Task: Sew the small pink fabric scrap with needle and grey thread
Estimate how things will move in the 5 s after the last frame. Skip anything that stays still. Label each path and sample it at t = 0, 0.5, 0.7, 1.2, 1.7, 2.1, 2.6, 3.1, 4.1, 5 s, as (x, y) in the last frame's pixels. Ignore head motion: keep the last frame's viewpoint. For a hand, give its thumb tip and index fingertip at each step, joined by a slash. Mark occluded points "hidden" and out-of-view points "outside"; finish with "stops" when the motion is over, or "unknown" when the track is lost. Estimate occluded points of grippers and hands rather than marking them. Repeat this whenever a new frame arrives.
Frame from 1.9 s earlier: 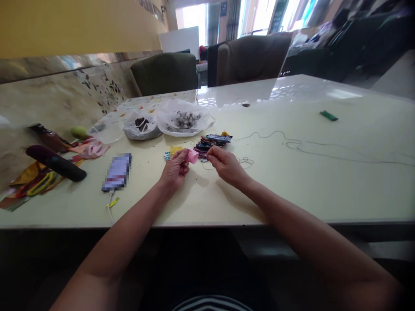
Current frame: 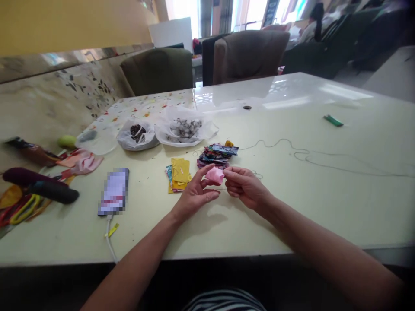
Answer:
small pink fabric scrap: (215, 175) (206, 191) (206, 186) (189, 184) (171, 174) (172, 175) stops
grey thread with needle: (256, 175) (249, 180) (250, 180) (242, 191) (232, 190) (222, 191) (223, 191) (226, 191) (223, 190) (219, 191)
left hand: (218, 192)/(213, 164) (204, 176)/(209, 173) (195, 171)/(205, 172) (175, 163)/(190, 171) (162, 165)/(169, 167) (163, 164)/(170, 167) (163, 164)/(171, 167) (164, 163)/(172, 167) stops
right hand: (223, 171)/(229, 178) (210, 183)/(218, 189) (211, 181)/(221, 187) (195, 183)/(202, 188) (200, 132)/(198, 133) (191, 128)/(193, 127) (198, 127)/(194, 126) (194, 125)/(196, 123) (191, 123)/(191, 126) (189, 137)/(185, 131)

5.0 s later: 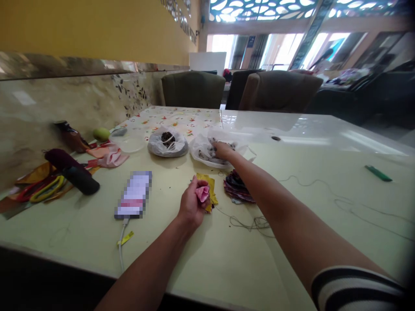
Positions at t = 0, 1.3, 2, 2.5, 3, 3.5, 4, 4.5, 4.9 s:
grey thread with needle: (254, 224) (261, 224) (254, 224) (257, 224) (259, 225) (258, 225) (257, 225) (258, 226) (263, 227)
right hand: (215, 153)/(212, 147) (219, 152)/(218, 140) (211, 147)/(212, 147) unknown

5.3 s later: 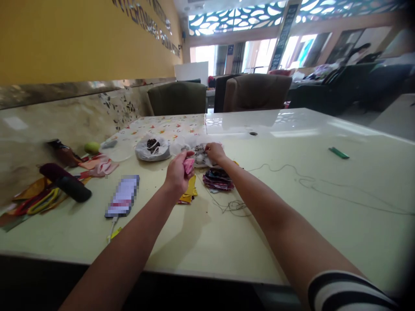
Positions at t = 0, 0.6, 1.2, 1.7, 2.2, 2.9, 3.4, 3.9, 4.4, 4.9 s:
small pink fabric scrap: (189, 166) (205, 160) (207, 162) (207, 159) (202, 160) (202, 182) (198, 184) (196, 182) stops
grey thread with needle: (233, 207) (230, 209) (232, 210) (232, 210) (233, 209) (226, 209) (216, 207) stops
left hand: (186, 151)/(192, 154) (207, 153)/(207, 150) (206, 154)/(207, 155) (205, 152)/(206, 154) (198, 148)/(202, 150) (198, 168)/(202, 174) (192, 171)/(198, 178) (190, 170)/(198, 176) (189, 168)/(200, 176) (191, 166)/(200, 175)
right hand: (207, 151)/(204, 150) (210, 153)/(207, 154) (209, 151)/(209, 154) (209, 151)/(210, 153) (211, 136)/(215, 139) (203, 173)/(204, 173) (201, 182)/(199, 184) (200, 182)/(197, 183) (202, 184)/(196, 185) (198, 188)/(197, 186)

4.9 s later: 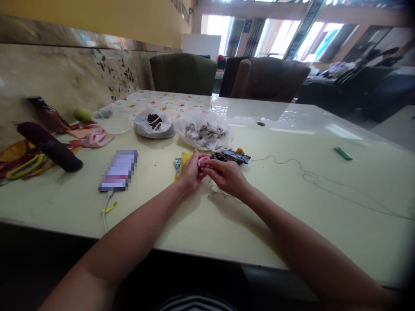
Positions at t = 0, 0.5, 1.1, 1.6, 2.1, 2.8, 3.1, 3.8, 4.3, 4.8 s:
small pink fabric scrap: (204, 162) (199, 159) (195, 158) (194, 158) (196, 157) (197, 159) (200, 161) (198, 161) stops
grey thread with needle: (219, 192) (238, 194) (234, 193) (235, 193) (236, 194) (236, 193) (230, 192) stops
left hand: (198, 146)/(207, 157) (190, 148)/(199, 154) (187, 148)/(194, 152) (186, 144)/(195, 152) (185, 144)/(195, 152) (188, 147)/(197, 154) (190, 149)/(199, 156) (190, 146)/(201, 154) (187, 149)/(198, 154) (186, 145)/(199, 152)
right hand: (204, 170)/(202, 168) (221, 138)/(218, 140) (217, 131)/(214, 131) (213, 137)/(212, 135) (212, 138)/(207, 135) (212, 138)/(216, 135) (209, 152)/(209, 153) (204, 157)/(207, 158) (205, 158)/(201, 159) (206, 166)/(194, 162)

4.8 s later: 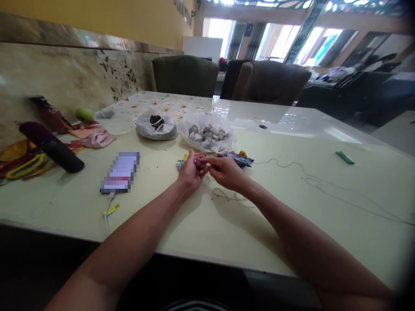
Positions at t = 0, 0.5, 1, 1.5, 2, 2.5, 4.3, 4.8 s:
small pink fabric scrap: (200, 161) (199, 158) (205, 158) (204, 159) (191, 153) (186, 154) stops
grey thread with needle: (231, 196) (232, 196) (231, 196) (230, 197) (239, 196) (229, 196) (216, 195) (219, 195)
left hand: (190, 147)/(203, 154) (192, 142)/(203, 154) (200, 142)/(209, 154) (202, 143)/(210, 154) (183, 143)/(191, 151) (180, 147)/(184, 153) stops
right hand: (210, 169)/(197, 165) (212, 167)/(200, 163) (204, 165)/(201, 167) (204, 162)/(201, 168) (203, 138)/(202, 142) (164, 123)/(163, 124) (161, 119)/(160, 118) (161, 119)/(161, 117)

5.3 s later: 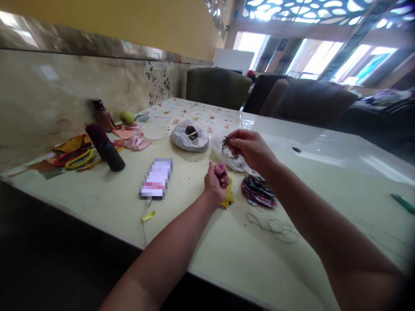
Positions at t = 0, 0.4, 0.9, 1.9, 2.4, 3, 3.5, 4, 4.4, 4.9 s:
small pink fabric scrap: (220, 169) (240, 180) (247, 185) (245, 185) (247, 188) (245, 184) (240, 179) (240, 178) (248, 185) (241, 183)
left hand: (213, 161)/(221, 168) (234, 163)/(239, 180) (244, 167)/(245, 185) (237, 165)/(246, 182) (245, 167)/(250, 185) (238, 166)/(244, 182) (231, 166)/(242, 179) (232, 163)/(242, 178) (243, 171)/(250, 187) (235, 167)/(246, 182)
right hand: (225, 141)/(227, 140) (252, 178)/(248, 175) (259, 188)/(254, 185) (260, 192)/(245, 181) (253, 197)/(243, 196) (254, 193)/(248, 184) (253, 194)/(252, 196) (257, 198)/(257, 202) (268, 188)/(256, 186) (266, 211)/(262, 213)

